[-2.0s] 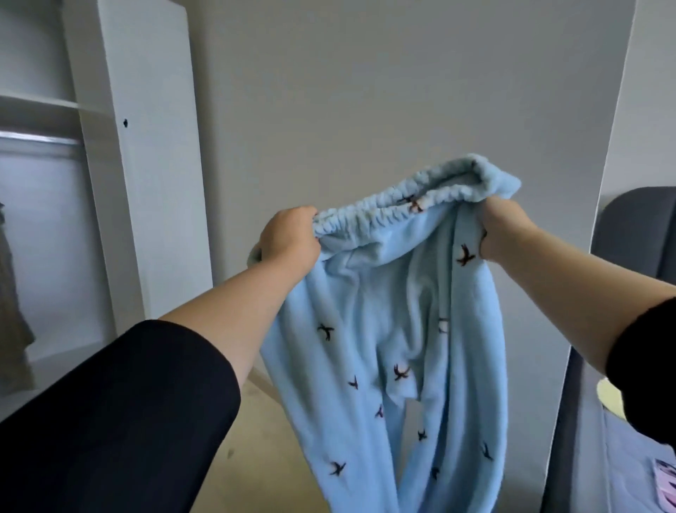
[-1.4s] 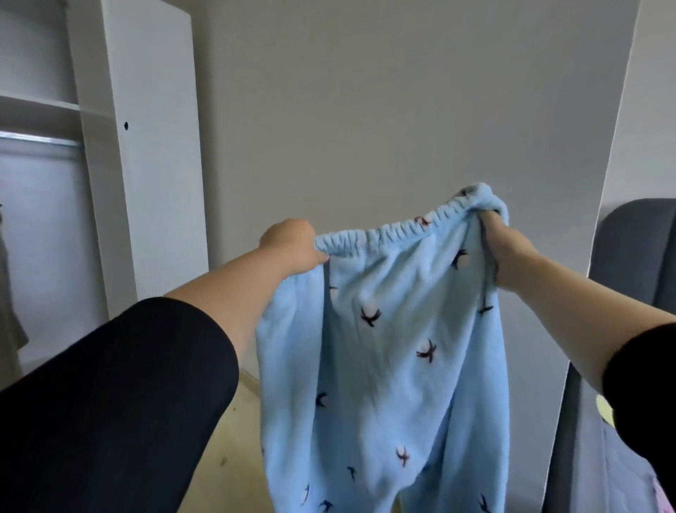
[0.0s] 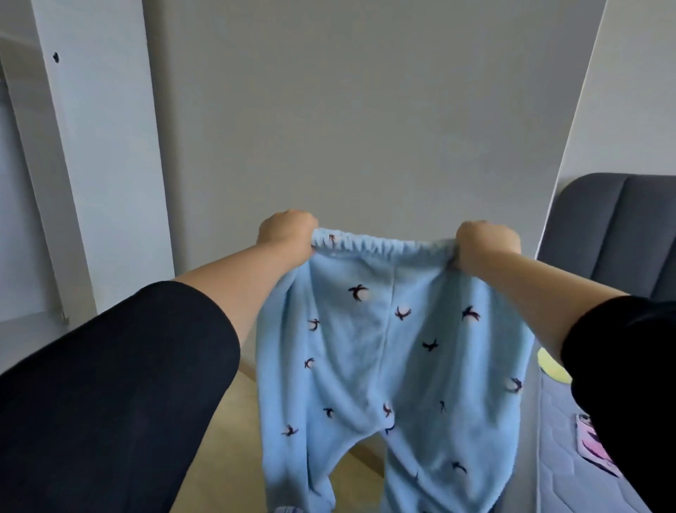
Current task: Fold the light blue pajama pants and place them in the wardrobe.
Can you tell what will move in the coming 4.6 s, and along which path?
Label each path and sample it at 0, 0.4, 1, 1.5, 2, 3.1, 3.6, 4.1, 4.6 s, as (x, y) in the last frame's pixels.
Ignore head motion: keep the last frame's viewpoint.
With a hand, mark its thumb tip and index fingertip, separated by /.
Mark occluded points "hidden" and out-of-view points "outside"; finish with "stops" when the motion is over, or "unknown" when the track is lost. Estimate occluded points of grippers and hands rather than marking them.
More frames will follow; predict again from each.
light blue pajama pants: (391, 381) (384, 399) (367, 373) (373, 377) (409, 268) outside outside outside outside
left hand: (305, 242)/(305, 238) (326, 278)/(300, 285) (377, 225)/(376, 236) (365, 253)/(369, 234) (387, 131)/(405, 100) outside outside outside outside
right hand: (462, 259)/(467, 249) (441, 288)/(473, 301) (402, 244)/(384, 234) (413, 237)/(400, 266) (459, 143)/(423, 158) outside outside unknown

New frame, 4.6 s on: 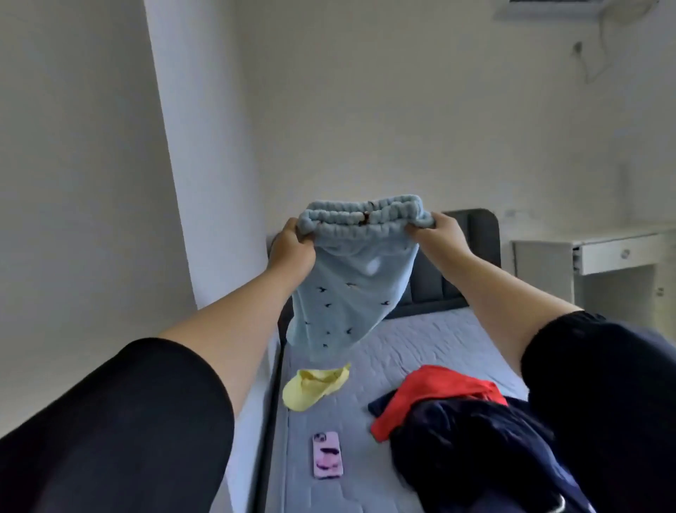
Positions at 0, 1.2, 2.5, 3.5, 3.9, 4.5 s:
light blue pajama pants: (354, 280) outside outside outside outside outside
left hand: (311, 226)/(313, 219) outside outside outside outside outside
right hand: (408, 230)/(407, 229) outside outside outside outside outside

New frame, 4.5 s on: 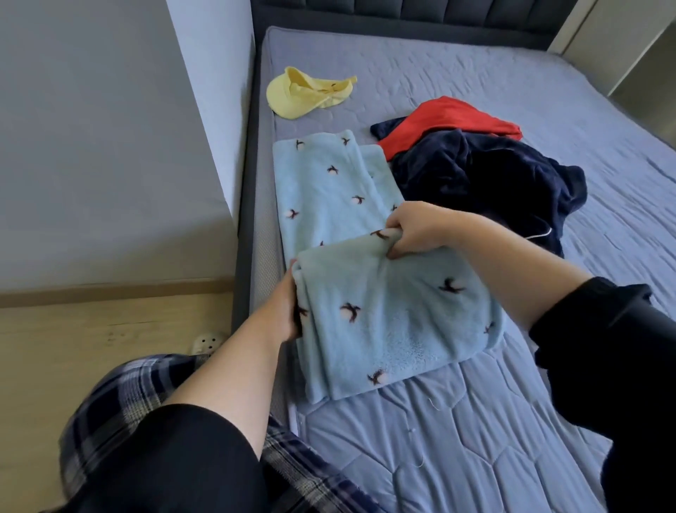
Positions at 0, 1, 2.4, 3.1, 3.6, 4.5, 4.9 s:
light blue pajama pants: (364, 280) (355, 274) (373, 259) (374, 263) (362, 260) (386, 276) (366, 280)
left hand: (312, 260)/(335, 282) (293, 253)/(284, 244) (337, 182)/(338, 188) (327, 189)/(314, 173) (330, 205)/(333, 192) (329, 233)/(317, 217) (313, 284)/(317, 297)
right hand: (390, 255)/(392, 247) (371, 220)/(387, 212) (391, 180)/(396, 183) (387, 186)/(396, 186) (341, 159)/(339, 151) (403, 230)/(418, 225) (360, 266)/(359, 249)

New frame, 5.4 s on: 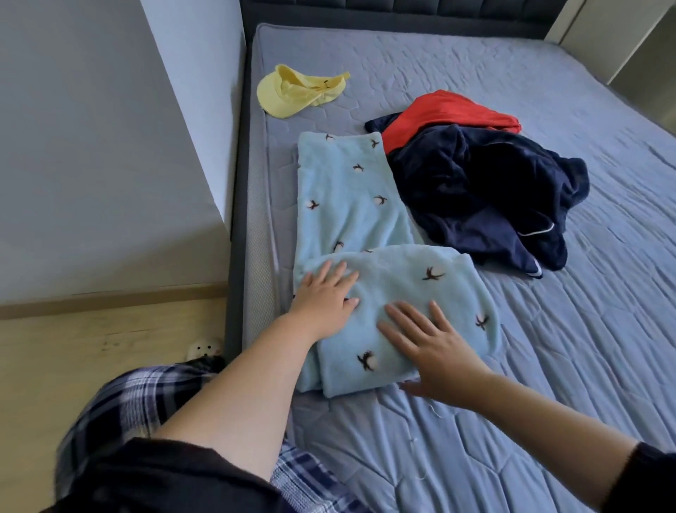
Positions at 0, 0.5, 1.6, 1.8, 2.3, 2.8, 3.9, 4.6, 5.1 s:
light blue pajama pants: (375, 280) (374, 274) (366, 266) (365, 270) (362, 269) (363, 269) (308, 252) outside outside
left hand: (356, 293)/(357, 266) (347, 281)/(344, 288) (321, 251)/(310, 239) (318, 253)/(305, 248) (326, 254)/(321, 267) (326, 255)/(323, 274) (239, 217)/(245, 227) outside outside
right hand: (409, 391)/(388, 328) (396, 328)/(387, 308) (366, 173)/(361, 162) (360, 237)/(352, 212) (339, 239)/(336, 208) (394, 199)/(408, 178) (297, 189)/(291, 180) outside outside

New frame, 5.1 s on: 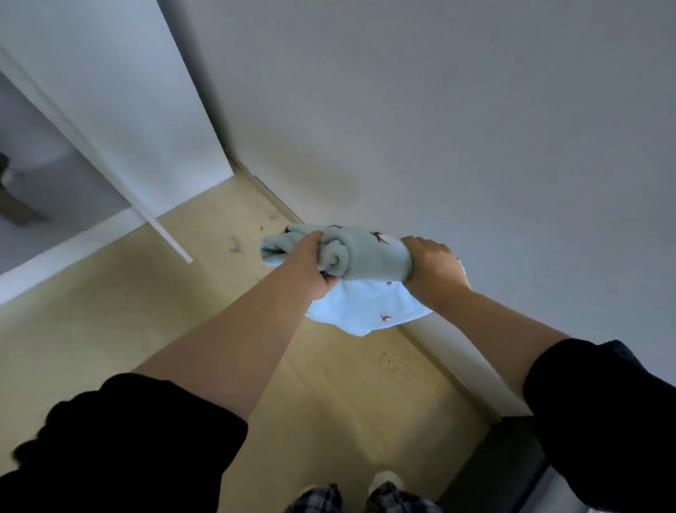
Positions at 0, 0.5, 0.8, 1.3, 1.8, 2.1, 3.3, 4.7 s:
light blue pajama pants: (361, 273) outside hidden hidden hidden hidden hidden hidden
left hand: (328, 249)/(327, 241) outside unknown
right hand: (402, 269)/(400, 252) (134, 49)/outside outside outside unknown

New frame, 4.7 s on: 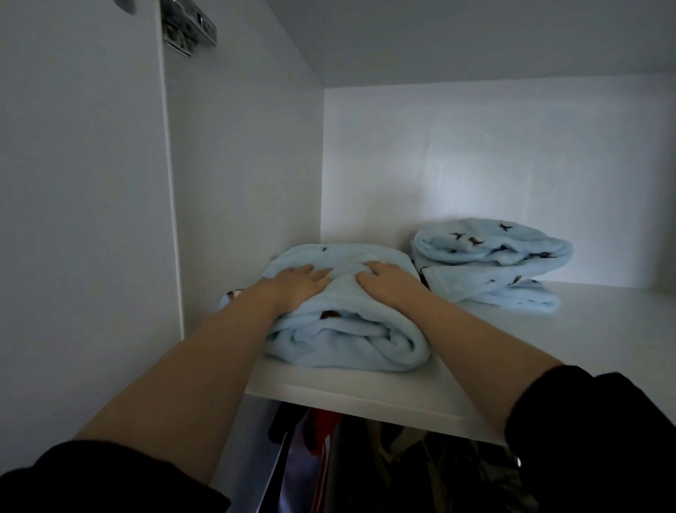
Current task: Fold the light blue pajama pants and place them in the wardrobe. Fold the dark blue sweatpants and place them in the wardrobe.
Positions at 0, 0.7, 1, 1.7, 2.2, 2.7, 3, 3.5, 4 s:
light blue pajama pants: (338, 309) (316, 308) (316, 308) hidden hidden hidden hidden hidden hidden
left hand: (328, 296)/(326, 266) (597, 299)/(588, 250) unknown
right hand: (358, 274)/(361, 267) outside unknown

